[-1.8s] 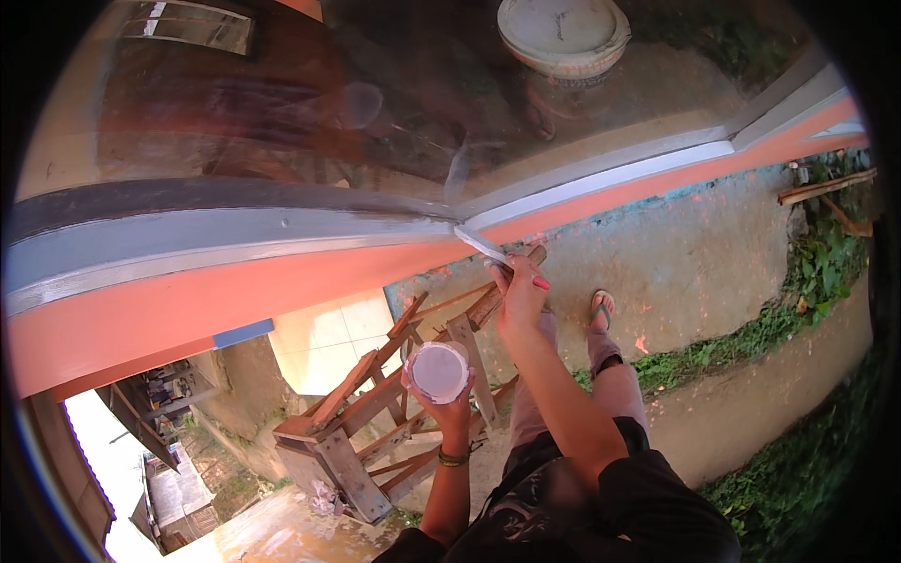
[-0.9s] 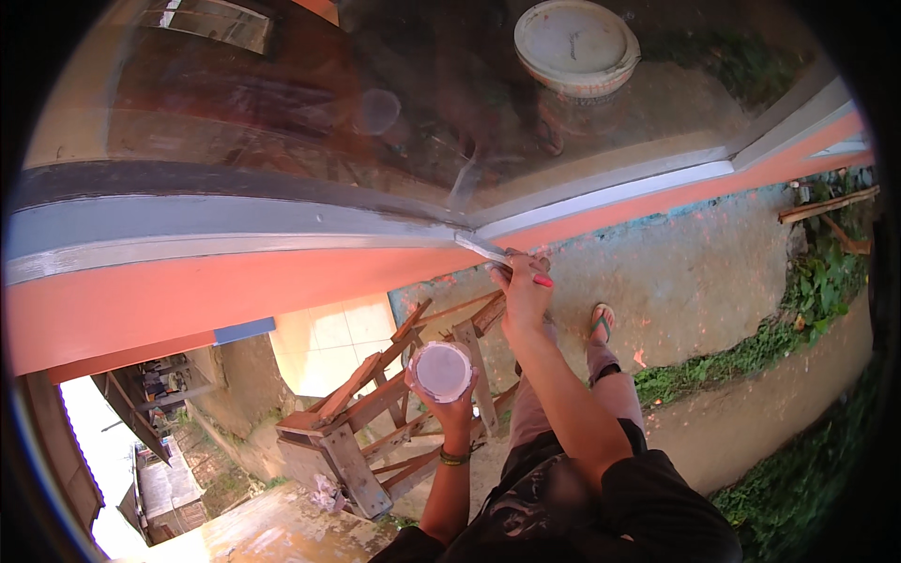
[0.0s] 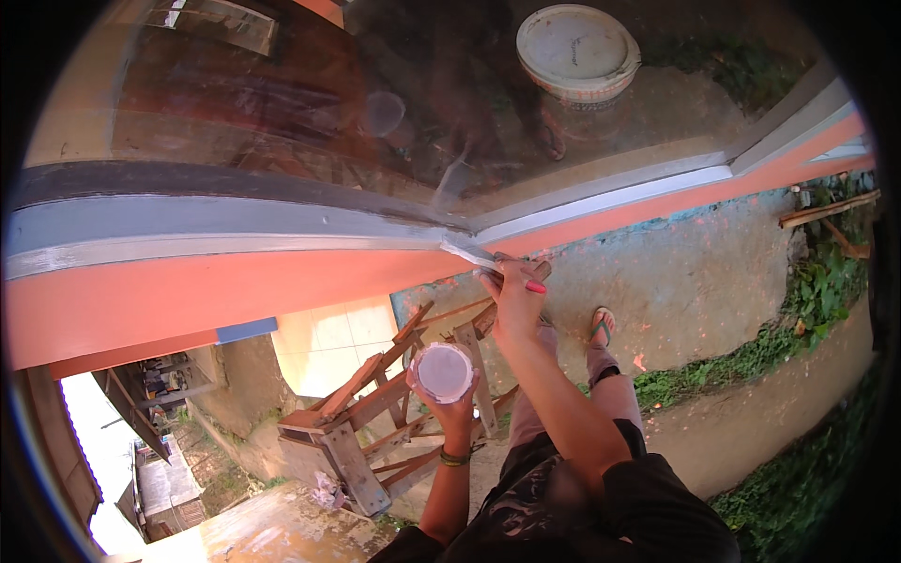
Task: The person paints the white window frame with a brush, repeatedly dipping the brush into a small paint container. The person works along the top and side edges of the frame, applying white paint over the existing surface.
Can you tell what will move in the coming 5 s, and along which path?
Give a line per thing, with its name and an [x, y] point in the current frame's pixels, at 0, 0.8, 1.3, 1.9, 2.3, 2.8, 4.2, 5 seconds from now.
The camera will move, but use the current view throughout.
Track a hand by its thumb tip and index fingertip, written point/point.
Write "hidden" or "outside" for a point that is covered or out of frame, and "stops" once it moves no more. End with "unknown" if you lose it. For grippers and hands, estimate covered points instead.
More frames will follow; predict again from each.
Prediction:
paintbrush with red-tipped handle: [489, 263] [459, 291] [437, 279] [441, 259] [476, 271] [430, 266] [474, 263] [435, 286]
right hand: [498, 259]/[493, 254] [468, 320]/[473, 294] [445, 310]/[450, 286] [459, 271]/[456, 256] [492, 270]/[488, 257] [456, 266]/[450, 260] [493, 257]/[492, 256] [446, 287]/[450, 278]

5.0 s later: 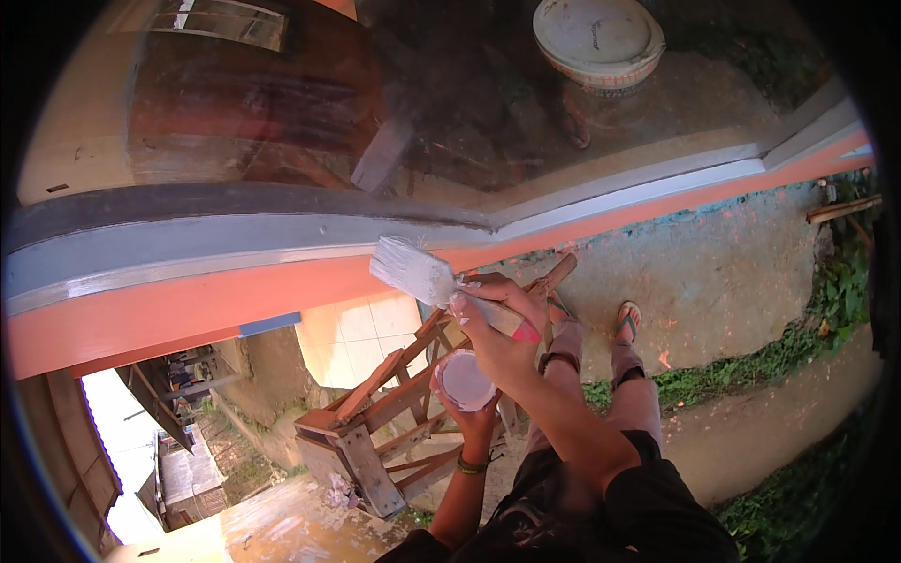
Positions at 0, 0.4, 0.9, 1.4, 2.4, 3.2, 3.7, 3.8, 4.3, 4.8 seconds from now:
paintbrush with red-tipped handle: [450, 291] [507, 264] [530, 265] [525, 267] [506, 265] [516, 255] [510, 251] [515, 253] [511, 260] [547, 389]
small plastic paint cup: [466, 380] [467, 383] [466, 383] [463, 382] [467, 386] [468, 381] [469, 381] [468, 383] [471, 377] [525, 346]
left hand: [505, 383]/[440, 365] [506, 384]/[440, 366] [503, 385]/[437, 365] [501, 383]/[438, 366] [504, 387]/[441, 369] [505, 384]/[441, 366] [507, 384]/[442, 364] [507, 384]/[442, 364] [510, 381]/[446, 361] [554, 357]/[504, 320]
right hand: [462, 293]/[467, 282] [502, 268]/[506, 260] [524, 265]/[526, 257] [520, 268]/[523, 261] [503, 272]/[500, 260] [512, 261]/[510, 250] [509, 254]/[506, 245] [512, 258]/[509, 248] [512, 263]/[510, 251] [560, 398]/[547, 381]

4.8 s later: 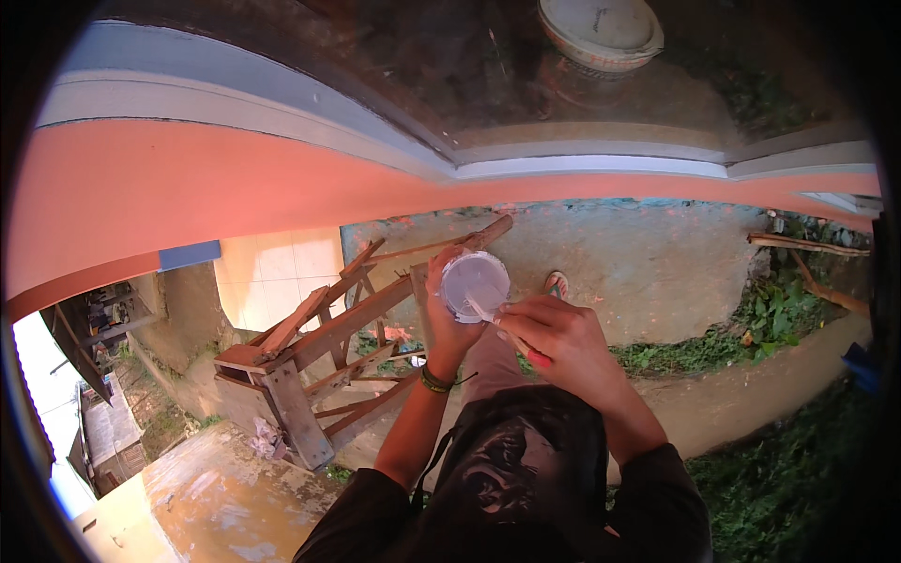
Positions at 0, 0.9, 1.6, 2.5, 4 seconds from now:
paintbrush with red-tipped handle: [504, 328] [517, 307] [517, 300] [444, 190] [523, 233]
small plastic paint cup: [474, 286] [491, 291] [453, 255] [437, 273] [508, 251]
left hand: [503, 301]/[456, 256] [515, 296]/[471, 261] [486, 269]/[422, 236] [467, 287]/[412, 257] [536, 255]/[487, 237]
right hand: [516, 340]/[506, 319] [510, 311]/[512, 297] [521, 316]/[521, 298] [463, 207]/[462, 189] [536, 267]/[539, 232]

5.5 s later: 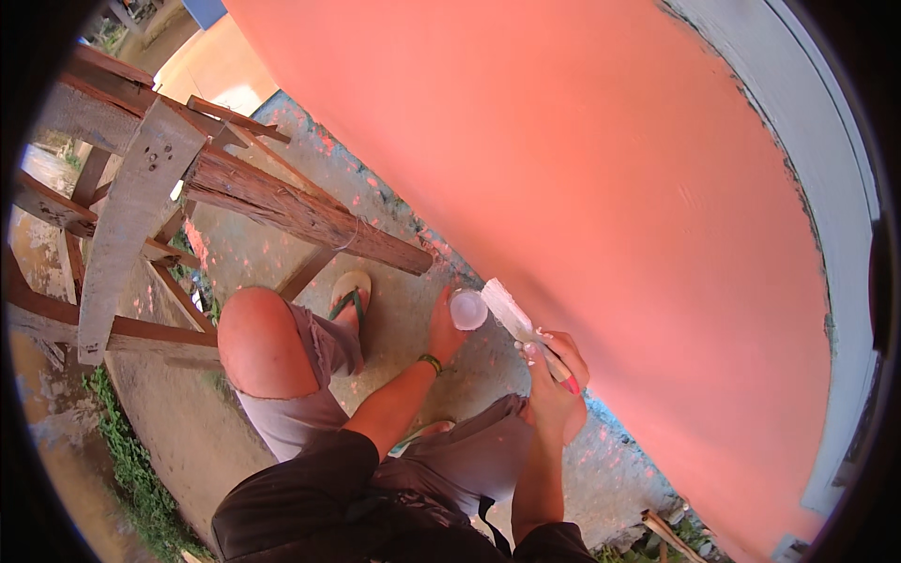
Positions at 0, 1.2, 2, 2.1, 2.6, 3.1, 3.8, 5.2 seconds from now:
paintbrush with red-tipped handle: [529, 336] [295, 268] hidden hidden hidden hidden hidden hidden
small plastic paint cup: [467, 310] hidden [489, 337] stops
left hand: [476, 324]/[445, 285] [379, 224]/[210, 116] unknown
right hand: [526, 348]/[537, 336] [371, 396]/[358, 392] [599, 276]/[640, 228] [595, 279]/[629, 229] [601, 290]/[643, 228] [575, 230]/[622, 173] [589, 231]/[617, 185] [583, 239]/[622, 181]

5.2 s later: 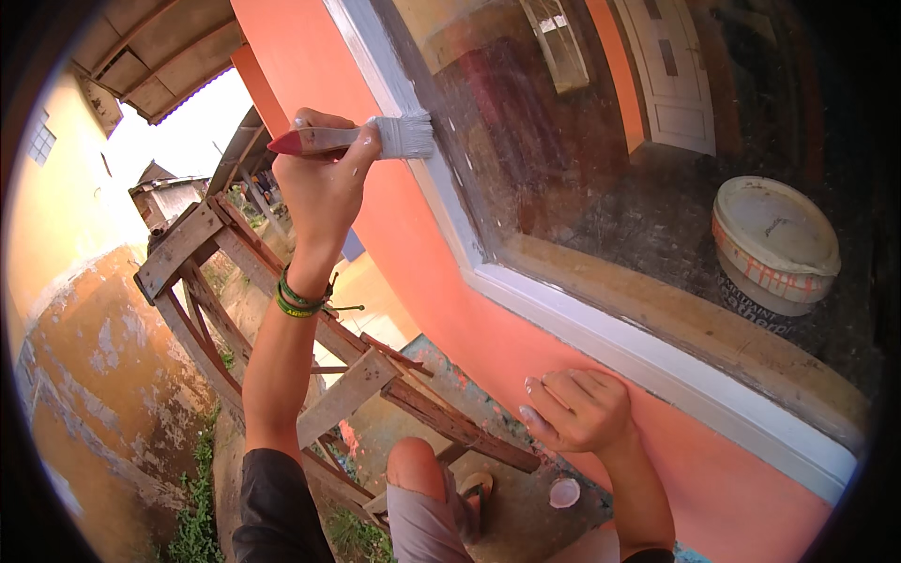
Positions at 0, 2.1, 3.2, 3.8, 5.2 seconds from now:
paintbrush with red-tipped handle: [356, 139] [339, 61] [336, 62] [339, 69] [355, 98]
left hand: [371, 125]/[354, 132] [367, 45]/[333, 59] [357, 44]/[329, 57] [361, 51]/[333, 64] [376, 78]/[348, 89]

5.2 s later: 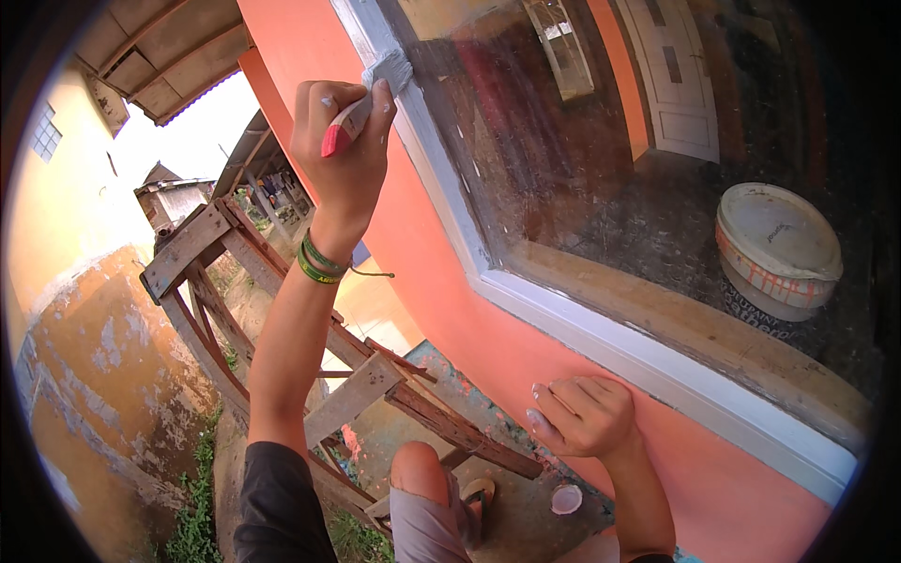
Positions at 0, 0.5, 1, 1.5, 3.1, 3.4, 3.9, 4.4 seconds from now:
paintbrush with red-tipped handle: [366, 104] [353, 72] [364, 101] [359, 99] [383, 152] [408, 188] [373, 128] [424, 216]
left hand: [387, 84]/[359, 95] [371, 56]/[346, 68] [382, 83]/[357, 95] [378, 83]/[353, 97] [399, 126]/[377, 142] [424, 170]/[401, 182] [394, 109]/[369, 123] [439, 201]/[418, 212]

